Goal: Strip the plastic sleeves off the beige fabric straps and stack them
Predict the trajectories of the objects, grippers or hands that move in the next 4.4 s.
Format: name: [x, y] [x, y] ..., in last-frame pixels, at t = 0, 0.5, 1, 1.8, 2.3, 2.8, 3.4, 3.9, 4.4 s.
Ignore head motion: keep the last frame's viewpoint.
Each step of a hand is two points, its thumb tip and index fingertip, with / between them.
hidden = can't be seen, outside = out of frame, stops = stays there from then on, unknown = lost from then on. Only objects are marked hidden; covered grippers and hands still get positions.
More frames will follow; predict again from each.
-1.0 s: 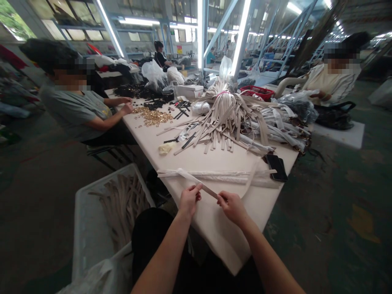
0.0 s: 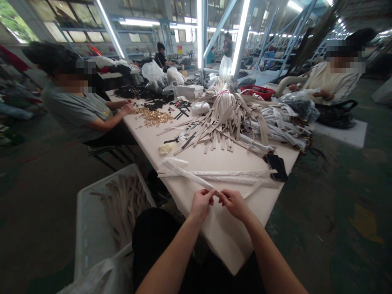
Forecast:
beige fabric strap: [211, 189] [210, 183] [207, 181] [200, 178] [197, 176] [197, 175] [213, 168] [208, 170] [208, 170]
clear plastic sleeve: [175, 167] [175, 167] [178, 167] [181, 171] [190, 173] [192, 173] [210, 168] [206, 169] [206, 169]
left hand: [215, 189]/[214, 194] [217, 183]/[215, 189] [221, 184]/[219, 188] [221, 183]/[223, 186] [230, 185]/[230, 190] [234, 184]/[235, 190] [215, 192]/[217, 189] [209, 193]/[215, 192] [205, 190]/[210, 186]
right hand: [222, 195]/[221, 203] [229, 194]/[229, 200] [232, 192]/[232, 198] [235, 193]/[235, 199] [235, 187]/[234, 186] [236, 185]/[235, 184] [259, 163]/[260, 161] [185, 144]/[182, 139] [179, 142]/[174, 141]

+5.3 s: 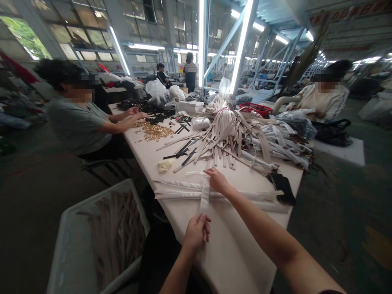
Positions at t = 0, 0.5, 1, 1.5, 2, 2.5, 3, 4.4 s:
beige fabric strap: hidden hidden [218, 149] [220, 180] [239, 205] [269, 239] [265, 244] [262, 244]
clear plastic sleeve: [205, 192] [210, 189] [215, 189] [225, 187] [229, 192] [234, 196] [230, 195] [229, 195]
left hand: [206, 213]/[210, 220] [203, 209]/[202, 216] [203, 210]/[204, 212] [204, 201]/[205, 203] [206, 203]/[214, 204] [214, 212]/[215, 212] [207, 201]/[205, 205] [206, 200]/[206, 205]
right hand: [212, 177]/[205, 171] [213, 160]/[215, 160] [222, 160]/[223, 164] [229, 230]/[221, 218] [212, 218]/[210, 217] [214, 211]/[213, 217] [211, 214]/[206, 222] [209, 212]/[206, 221]

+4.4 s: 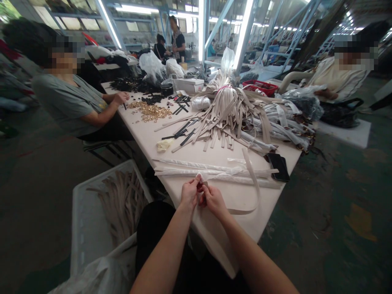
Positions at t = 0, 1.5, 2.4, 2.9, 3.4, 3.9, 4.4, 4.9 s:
beige fabric strap: [250, 212] [228, 203] [223, 205] [217, 201] [214, 192] [211, 191] [210, 189] [207, 186]
clear plastic sleeve: [223, 171] [212, 171] [191, 172] [170, 170] [171, 162] [173, 166] [176, 169] [180, 172]
left hand: [200, 175]/[201, 180] [199, 185]/[199, 189] [202, 189]/[202, 192] [208, 190]/[209, 192] [216, 191]/[218, 195] [220, 193]/[220, 196] [216, 189]/[218, 191] [224, 193]/[225, 195]
right hand: [203, 185]/[199, 193] [202, 196]/[199, 203] [207, 198]/[205, 204] [213, 198]/[212, 208] [221, 198]/[220, 206] [228, 203]/[228, 210] [233, 201]/[232, 209] [232, 202]/[232, 211]

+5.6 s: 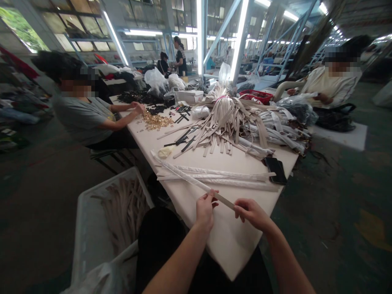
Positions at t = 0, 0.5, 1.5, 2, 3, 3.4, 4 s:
beige fabric strap: [206, 189] [205, 193] [201, 192] [197, 189] [191, 183] [193, 183] [210, 176]
clear plastic sleeve: [179, 173] [182, 175] [179, 175] [183, 179] [186, 179] [190, 181] [207, 176]
left hand: [215, 191]/[219, 193] [215, 195]/[216, 198] [205, 193]/[209, 196] [212, 200]/[215, 204] [212, 197]/[214, 201] [201, 190]/[202, 191] [156, 167]/[156, 167]
right hand: [232, 208]/[234, 215] [225, 208]/[229, 217] [217, 209]/[219, 218] [212, 206]/[212, 216] [224, 205]/[225, 207] [232, 208]/[233, 213] [264, 183]/[264, 187]

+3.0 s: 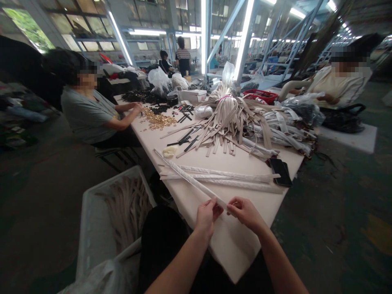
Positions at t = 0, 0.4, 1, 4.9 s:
beige fabric strap: [195, 183] [197, 183] [213, 176] hidden
clear plastic sleeve: [190, 179] [193, 181] [211, 176] hidden
large white plastic bag: [97, 278] [97, 278] hidden outside
left hand: [216, 197]/[218, 201] [205, 190]/[205, 191] [160, 166]/[160, 166] outside
right hand: [228, 206]/[229, 208] [236, 209]/[237, 214] [269, 185]/[269, 189] outside

